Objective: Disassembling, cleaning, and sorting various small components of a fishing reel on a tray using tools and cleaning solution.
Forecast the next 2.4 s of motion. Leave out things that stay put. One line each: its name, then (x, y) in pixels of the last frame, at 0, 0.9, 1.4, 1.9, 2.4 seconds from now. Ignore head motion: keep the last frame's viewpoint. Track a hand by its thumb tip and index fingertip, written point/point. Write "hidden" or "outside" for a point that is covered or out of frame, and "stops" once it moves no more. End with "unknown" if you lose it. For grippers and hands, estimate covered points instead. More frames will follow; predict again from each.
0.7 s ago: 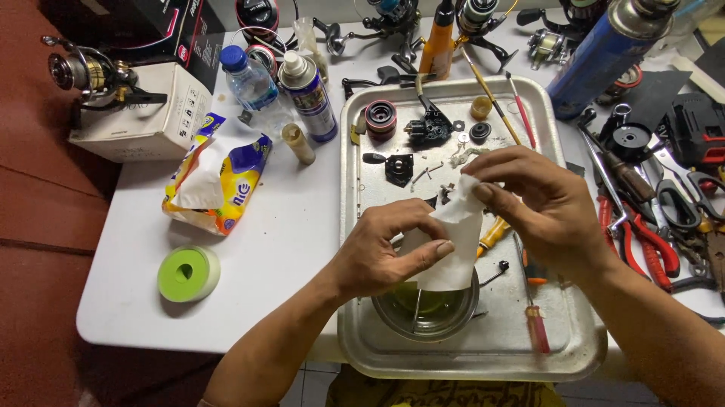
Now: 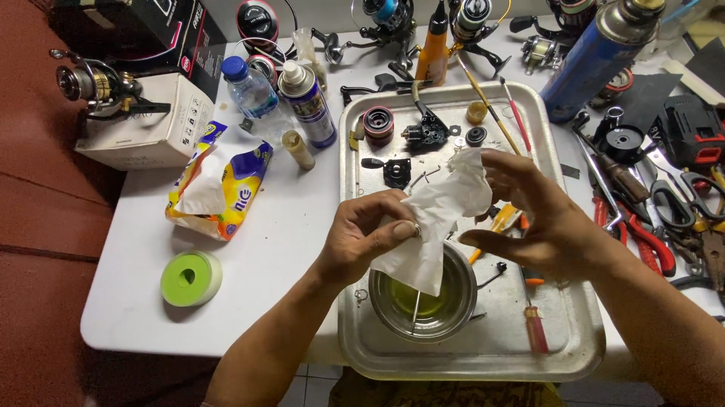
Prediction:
white tissue sheet: (436, 220) (445, 233) (497, 204) (476, 229) (494, 232)
tiny metal reel part: (416, 230) hidden hidden (434, 247) (431, 216)
left hand: (410, 228)/(413, 229) (445, 248)/(446, 233) (442, 247)/(436, 239) (432, 258)/(433, 250) (424, 222)/(425, 220)
right hand: (472, 243)/(475, 160) (463, 240)/(423, 204) (476, 211)/(459, 178) (464, 257)/(451, 219) (460, 236)/(462, 219)

